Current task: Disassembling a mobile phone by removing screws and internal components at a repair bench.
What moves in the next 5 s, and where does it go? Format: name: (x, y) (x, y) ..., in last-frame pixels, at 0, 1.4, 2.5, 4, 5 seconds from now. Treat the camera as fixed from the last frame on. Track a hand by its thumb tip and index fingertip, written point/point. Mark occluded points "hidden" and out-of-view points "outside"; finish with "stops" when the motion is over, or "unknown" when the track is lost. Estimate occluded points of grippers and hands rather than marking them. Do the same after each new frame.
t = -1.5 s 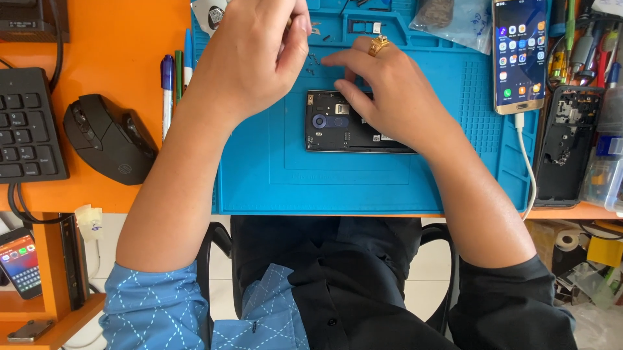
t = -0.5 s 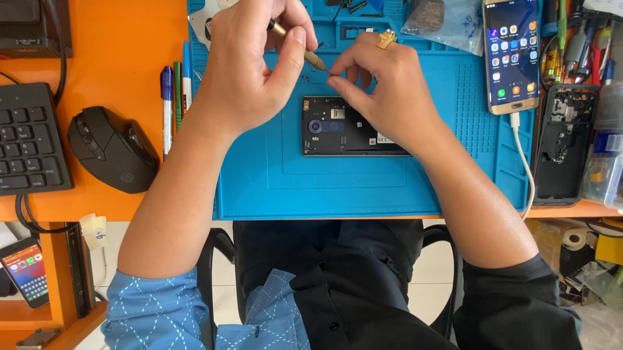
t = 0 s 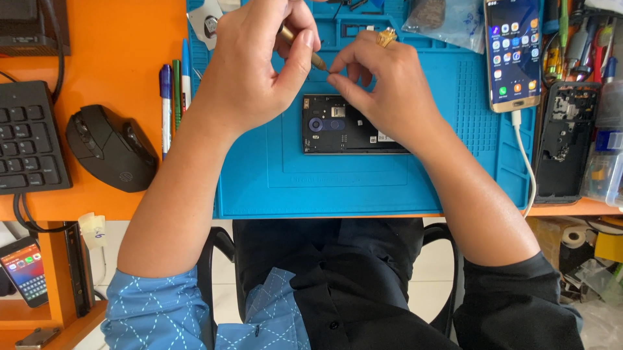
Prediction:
brass precision screwdriver: (297, 44) hidden (305, 81) (304, 85) hidden
left hand: (311, 31)/(311, 37) (313, 111)/(324, 116) (322, 96)/(355, 63) (332, 92)/(355, 72) (324, 98)/(369, 76)
right hand: (330, 77)/(336, 74) (351, 147)/(354, 107) (355, 147)/(343, 104) (355, 146)/(352, 103) (358, 148)/(350, 108)

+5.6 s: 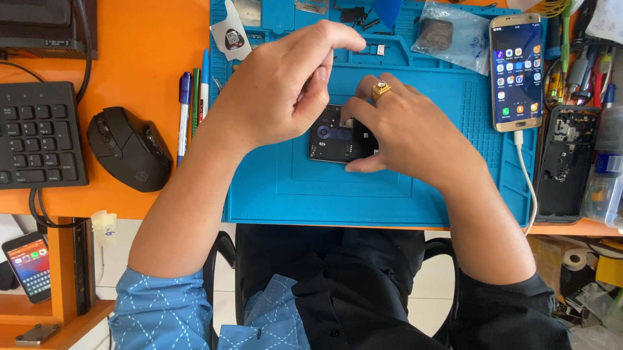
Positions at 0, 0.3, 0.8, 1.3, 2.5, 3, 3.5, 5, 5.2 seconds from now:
brass precision screwdriver: hidden (324, 71) (329, 64) (301, 43) (321, 55) (321, 55) (322, 60) (318, 57) (319, 51)
left hand: (323, 70)/(356, 51) (339, 63)/(358, 40) (337, 55)/(348, 30) (311, 29)/(308, 37) (332, 38)/(338, 7) (333, 39)/(340, 7) (336, 47)/(345, 24) (328, 47)/(332, 17) (334, 48)/(330, 20)
right hand: (353, 172)/(352, 117) (340, 110)/(343, 80) (352, 84)/(352, 84) (365, 74)/(368, 70) (347, 84)/(352, 81) (345, 87)/(353, 82) (351, 107)/(352, 88) (360, 116)/(349, 105) (359, 117)/(350, 107)

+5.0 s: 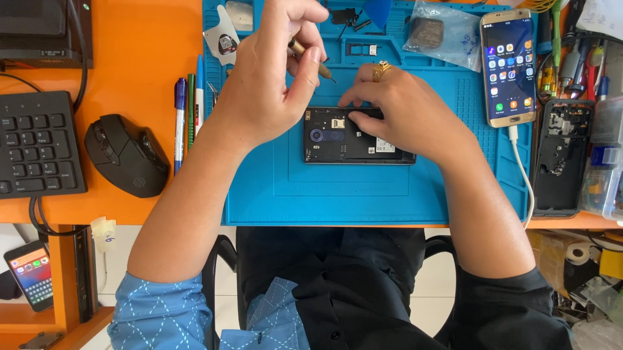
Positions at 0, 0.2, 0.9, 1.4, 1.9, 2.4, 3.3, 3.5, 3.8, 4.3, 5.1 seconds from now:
left hand: (318, 48)/(321, 19) (325, 49)/(319, 22) (350, 121)/(349, 119) (351, 116)/(352, 118) (370, 131)/(367, 122) (346, 132)/(391, 119) (359, 124)/(390, 115) (356, 130)/(392, 119) (358, 128)/(388, 115) (359, 123)/(384, 115) (308, 39)/(310, 37)
right hand: (354, 116)/(343, 105) (354, 117)/(344, 107) (353, 112)/(365, 114) (356, 112)/(373, 116) (365, 108)/(372, 116) (361, 106)/(372, 110) (359, 110)/(366, 114) (361, 111)/(362, 116) (365, 111)/(366, 114) (354, 111)/(364, 111) (351, 101)/(345, 96)

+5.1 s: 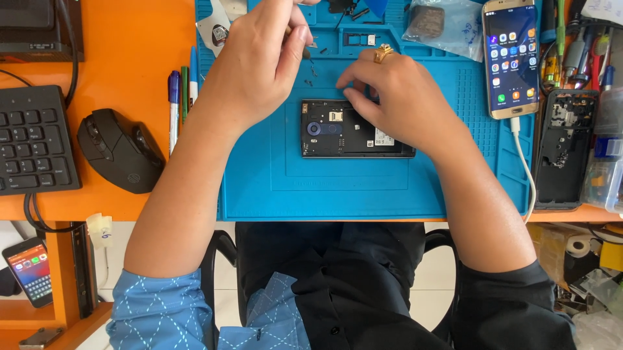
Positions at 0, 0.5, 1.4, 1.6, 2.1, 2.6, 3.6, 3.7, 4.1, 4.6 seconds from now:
brass precision screwdriver: (300, 47) (297, 45) (315, 59) stops
left hand: (304, 29)/(306, 27) (303, 30)/(303, 29) (325, 50)/(339, 21) (324, 48)/(335, 18) (330, 51)/(336, 20) (331, 55)/(343, 27) (332, 57)/(345, 33) (331, 57)/(347, 35) stops
right hand: (349, 93)/(343, 88) (349, 84)/(343, 81) (338, 85)/(346, 81) (339, 87)/(347, 80) (339, 86)/(350, 80) (338, 86)/(350, 81) (339, 86)/(350, 80) (339, 87)/(350, 80) (339, 90)/(343, 74) (339, 89)/(344, 74)

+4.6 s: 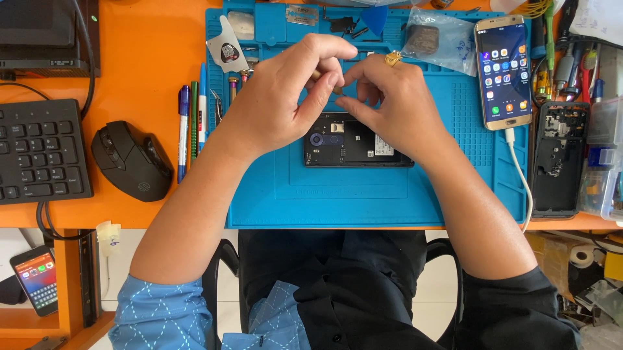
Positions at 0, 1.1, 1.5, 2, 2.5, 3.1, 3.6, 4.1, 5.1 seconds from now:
left hand: (335, 75)/(349, 55) (335, 76)/(348, 55) (334, 76)/(349, 53) (335, 74)/(344, 45) (333, 71)/(337, 43) (337, 73)/(342, 47) (333, 69)/(341, 46) (334, 69)/(341, 44) (334, 74)/(334, 59)
right hand: (341, 101)/(345, 88) (341, 103)/(346, 88) (342, 104)/(345, 89) (341, 103)/(343, 89) (340, 100)/(344, 94) (340, 99)/(344, 90) (352, 126)/(351, 114) stops

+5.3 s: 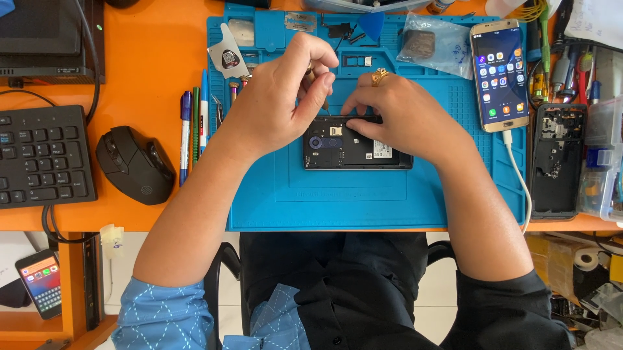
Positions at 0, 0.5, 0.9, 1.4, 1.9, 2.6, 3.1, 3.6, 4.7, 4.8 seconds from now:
brass precision screwdriver: (314, 83) (314, 83) (326, 107) hidden hidden hidden hidden hidden hidden hidden
black phone with back cover removed: (357, 142) (357, 142) (357, 143) (362, 145) (364, 150) stops
left hand: (331, 78)/(330, 67) (332, 80)/(330, 72) (344, 105)/(343, 105) (352, 133)/(356, 136) (359, 139)/(363, 144) (368, 143)/(348, 141) (355, 142)/(365, 149) (362, 147)/(380, 150) (347, 153)/(378, 154) (342, 161)/(379, 156)
right hand: (351, 124)/(348, 117) (351, 124)/(347, 117) (352, 119)/(357, 115) (361, 116)/(372, 120) (367, 118)/(350, 121) (364, 118)/(351, 119) (370, 120)/(350, 118) (372, 119)/(357, 123) (370, 124)/(351, 121) (372, 130)/(350, 121)

